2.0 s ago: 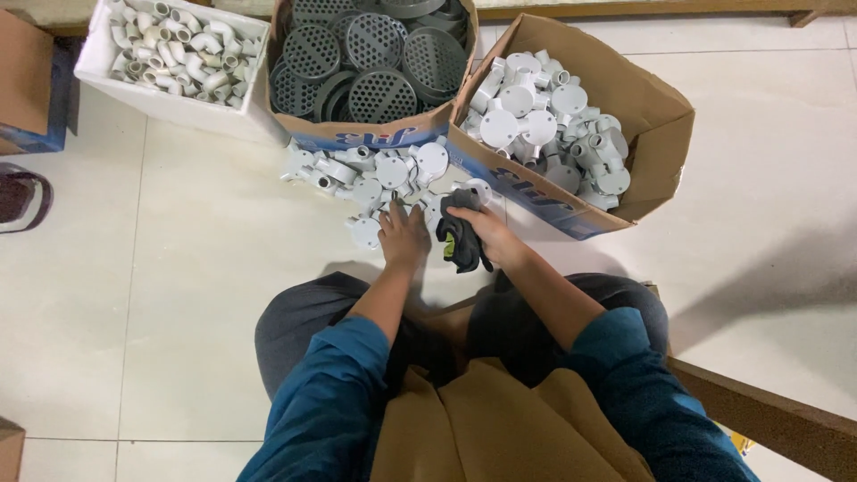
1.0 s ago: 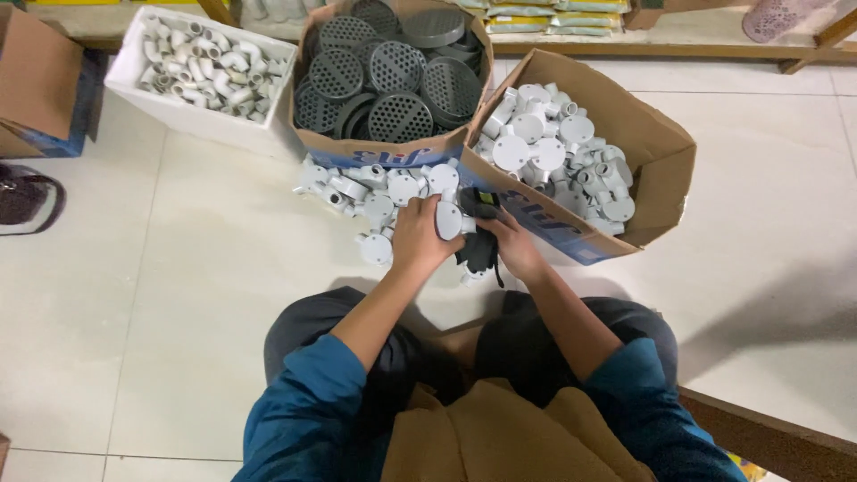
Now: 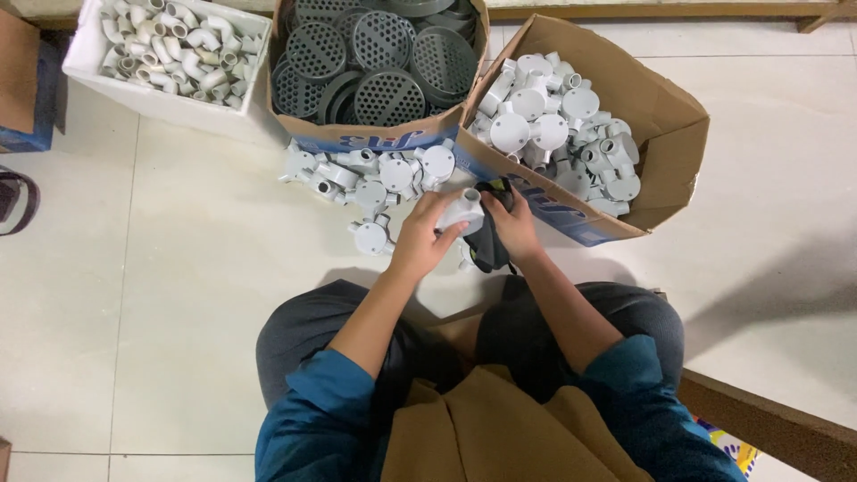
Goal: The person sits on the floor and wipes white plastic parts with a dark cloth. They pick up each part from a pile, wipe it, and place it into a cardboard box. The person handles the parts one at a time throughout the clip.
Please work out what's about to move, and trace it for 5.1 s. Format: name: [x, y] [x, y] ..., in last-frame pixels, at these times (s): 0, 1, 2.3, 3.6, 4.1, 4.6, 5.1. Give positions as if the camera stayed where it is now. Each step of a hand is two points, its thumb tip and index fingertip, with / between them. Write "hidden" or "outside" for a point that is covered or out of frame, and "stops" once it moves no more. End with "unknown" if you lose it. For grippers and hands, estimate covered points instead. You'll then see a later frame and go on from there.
dark cloth with green patch: [490, 228] [473, 232] [481, 209] [461, 236] [484, 208] [473, 214] [459, 224]
white round plastic junction box: [461, 214] [446, 222] [449, 226] [432, 209] [451, 211] [446, 206] [438, 195]
left hand: [465, 222]/[461, 193] [443, 225]/[458, 203] [457, 216]/[454, 209] [423, 189]/[425, 188] [454, 239]/[446, 178] [458, 213]/[447, 191] [439, 198]/[426, 178]
right hand: [484, 194]/[487, 185] [466, 204]/[485, 183] [459, 197]/[477, 168] [442, 209]/[469, 184] [479, 182]/[489, 169] [474, 191]/[478, 179] [470, 189]/[477, 173]

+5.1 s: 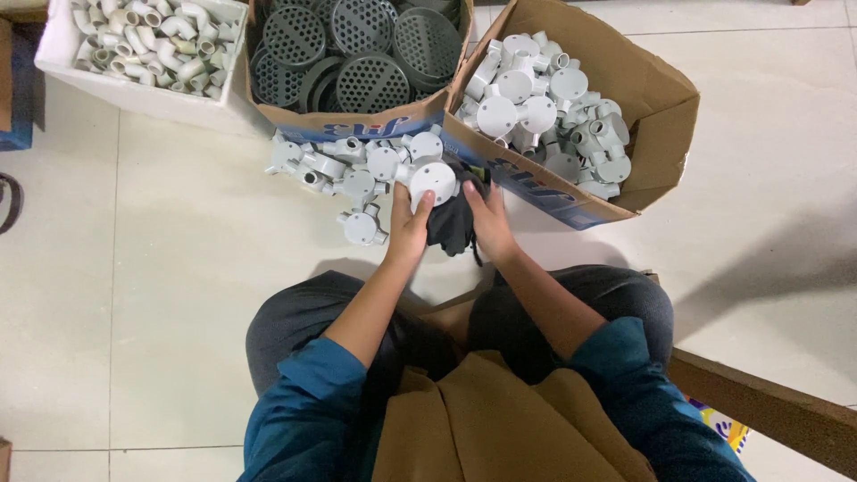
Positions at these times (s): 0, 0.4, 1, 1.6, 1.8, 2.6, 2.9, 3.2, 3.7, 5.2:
dark cloth with green patch: [454, 214] [485, 207] [469, 180] [481, 203] [462, 201] [442, 213] [469, 182] [466, 228] [509, 191] [473, 209]
white round plastic junction box: [431, 185] [433, 187] [447, 200] [466, 209] [443, 199] [425, 195] [444, 213] [431, 203] [520, 121] [551, 173]
white round plastic junction box: [360, 228] [360, 228] [360, 228] [360, 228] [360, 228] [360, 228] [360, 228] [360, 228] [360, 228] [426, 208]
left hand: [432, 188]/[419, 168] [434, 193]/[424, 175] [444, 197]/[440, 182] [463, 206]/[454, 192] [438, 182]/[450, 169] [416, 183]/[429, 183] [434, 185]/[449, 194] [401, 170]/[432, 187] [426, 186]/[404, 177] [421, 200]/[423, 189]
right hand: [464, 178]/[471, 161] [478, 162]/[478, 161] [455, 190]/[464, 159] [467, 174]/[467, 178] [452, 191]/[473, 172] [420, 232]/[428, 198] [458, 188]/[468, 169] [439, 198]/[453, 184] [524, 141]/[507, 157] [459, 191]/[492, 168]

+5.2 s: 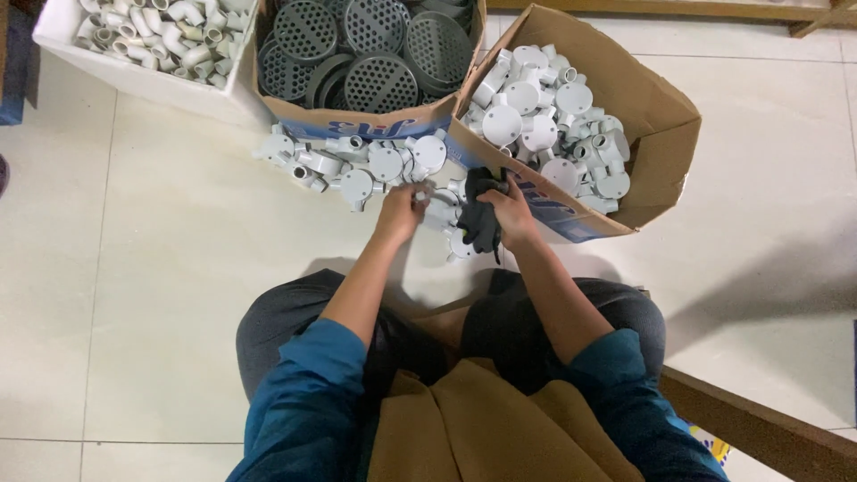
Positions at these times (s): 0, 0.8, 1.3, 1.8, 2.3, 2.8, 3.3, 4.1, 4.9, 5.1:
dark cloth with green patch: [481, 212] [469, 219] [484, 241] [458, 221] [470, 241] [479, 204] [474, 229] [475, 232] [460, 204] [451, 211]
white round plastic junction box: [437, 208] [443, 217] [468, 222] [435, 202] [451, 201] [440, 204] [460, 211] [449, 200] [441, 191] [445, 183]
left hand: [429, 200]/[431, 190] [459, 204]/[446, 180] [480, 229]/[481, 204] [440, 189]/[420, 178] [457, 194]/[437, 170] [443, 185]/[433, 182] [475, 219]/[461, 187] [459, 205]/[444, 174] [442, 193]/[428, 173] [411, 177]/[421, 159]
right hand: [469, 194]/[500, 173] [450, 208]/[460, 189] [461, 189]/[467, 191] [462, 188]/[472, 175] [464, 208]/[468, 199] [510, 182]/[516, 167] [469, 185]/[473, 179] [481, 185]/[492, 176] [439, 218]/[456, 180] [419, 230]/[420, 200]

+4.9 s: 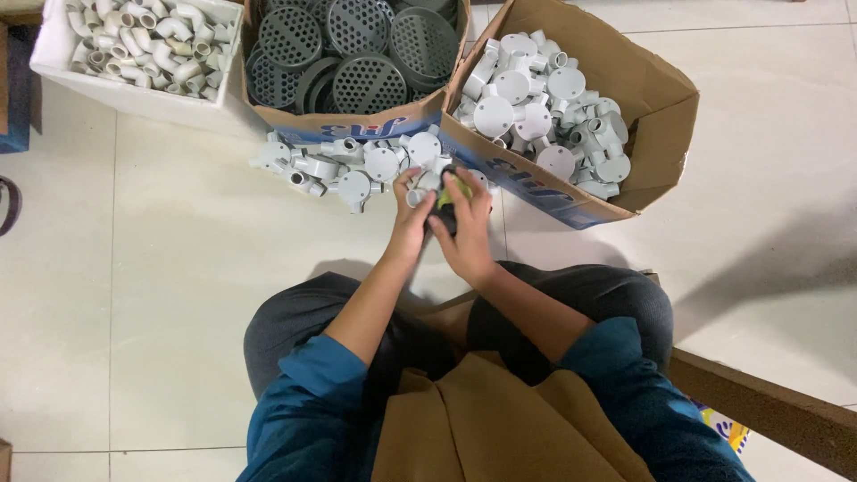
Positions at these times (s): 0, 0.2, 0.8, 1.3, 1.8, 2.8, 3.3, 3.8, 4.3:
dark cloth with green patch: [451, 199] [443, 207] [429, 220] [464, 201] [452, 234] [461, 222] [486, 198] [462, 220] [451, 214]
white round plastic junction box: [426, 189] [431, 180] [418, 183] [413, 193] [413, 195] [428, 211] [458, 231] [425, 215] [422, 226]
left hand: [431, 190]/[417, 170] [400, 176]/[410, 157] [394, 178]/[404, 164] [391, 168]/[402, 174] [387, 170]/[401, 172] [419, 183]/[423, 185] [467, 234]/[455, 198] [428, 187]/[392, 165] [403, 174]/[400, 181]
right hand: [431, 215]/[444, 176] [412, 229]/[410, 198] [415, 228]/[402, 212] [455, 190]/[460, 165] [439, 222]/[431, 210] [440, 205]/[444, 199] [480, 162]/[476, 163] [441, 195]/[451, 187] [437, 213]/[431, 195]

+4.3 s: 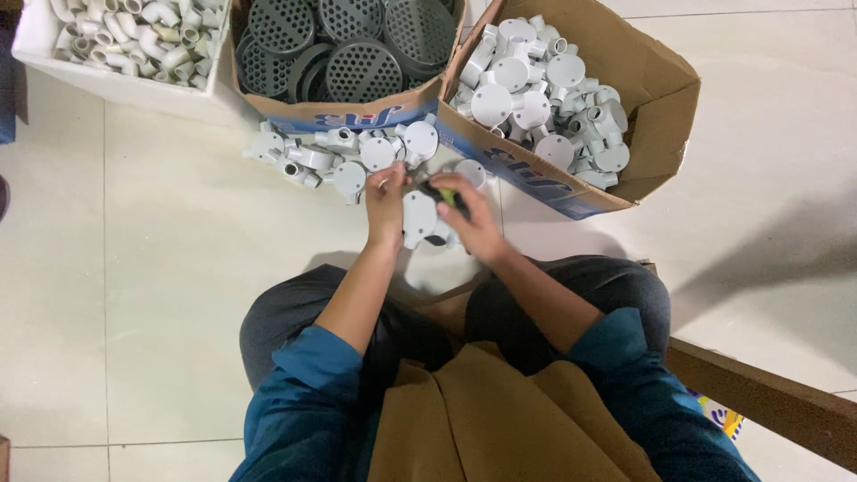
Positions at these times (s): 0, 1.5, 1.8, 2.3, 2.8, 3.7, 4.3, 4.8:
dark cloth with green patch: [449, 204] [446, 222] [442, 225] [475, 191] [478, 184] [480, 195] [462, 198] [454, 208]
white round plastic junction box: [419, 216] [430, 235] [420, 232] [442, 176] [434, 169] [436, 190] [438, 209] [421, 187]
left hand: [400, 162]/[397, 169] [402, 177]/[405, 168] [399, 166]/[392, 165] [445, 186]/[428, 183] [441, 188]/[413, 170] [445, 206]/[445, 169] [446, 210]/[445, 190] [441, 194]/[425, 157]
right hand: [435, 202]/[429, 185] [433, 192]/[429, 191] [417, 236]/[423, 189] [449, 177]/[476, 150] [463, 160]/[479, 149] [460, 177]/[464, 162] [446, 177]/[447, 176] [432, 190]/[440, 180]

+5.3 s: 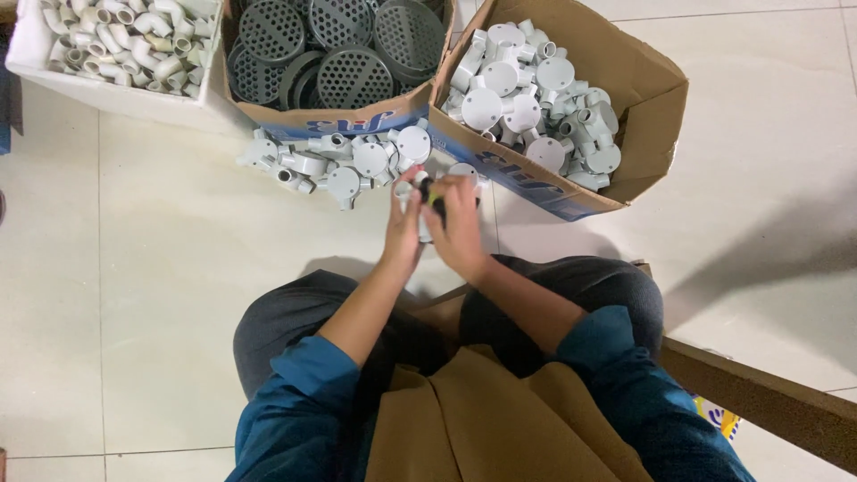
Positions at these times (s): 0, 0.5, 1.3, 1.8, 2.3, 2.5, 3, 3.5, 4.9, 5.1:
dark cloth with green patch: [437, 201] [475, 212] [529, 160] [511, 161] [452, 198] [468, 187] [470, 203] [475, 209] [501, 184] [495, 178]
white round plastic junction box: [411, 194] [436, 188] [552, 111] [564, 113] stops
white round plastic junction box: hidden hidden [465, 223] [462, 222] [434, 199] [450, 207] [438, 207] [433, 209] [449, 200] [430, 183]
left hand: [424, 187]/[417, 167] [426, 183]/[424, 181] [455, 270]/[470, 232] [472, 241]/[463, 197] [438, 202]/[440, 176] [476, 226]/[451, 183] [458, 215]/[445, 199] [454, 216]/[444, 187] [441, 189]/[439, 176] [435, 191]/[407, 180]
right hand: [422, 202]/[428, 192] [462, 174]/[487, 163] [575, 119]/[548, 130] [537, 128]/[531, 130] [454, 184]/[443, 160] [461, 168]/[462, 154] [444, 180]/[453, 169] [460, 191]/[454, 169] [498, 149]/[515, 138] [515, 151]/[530, 139]

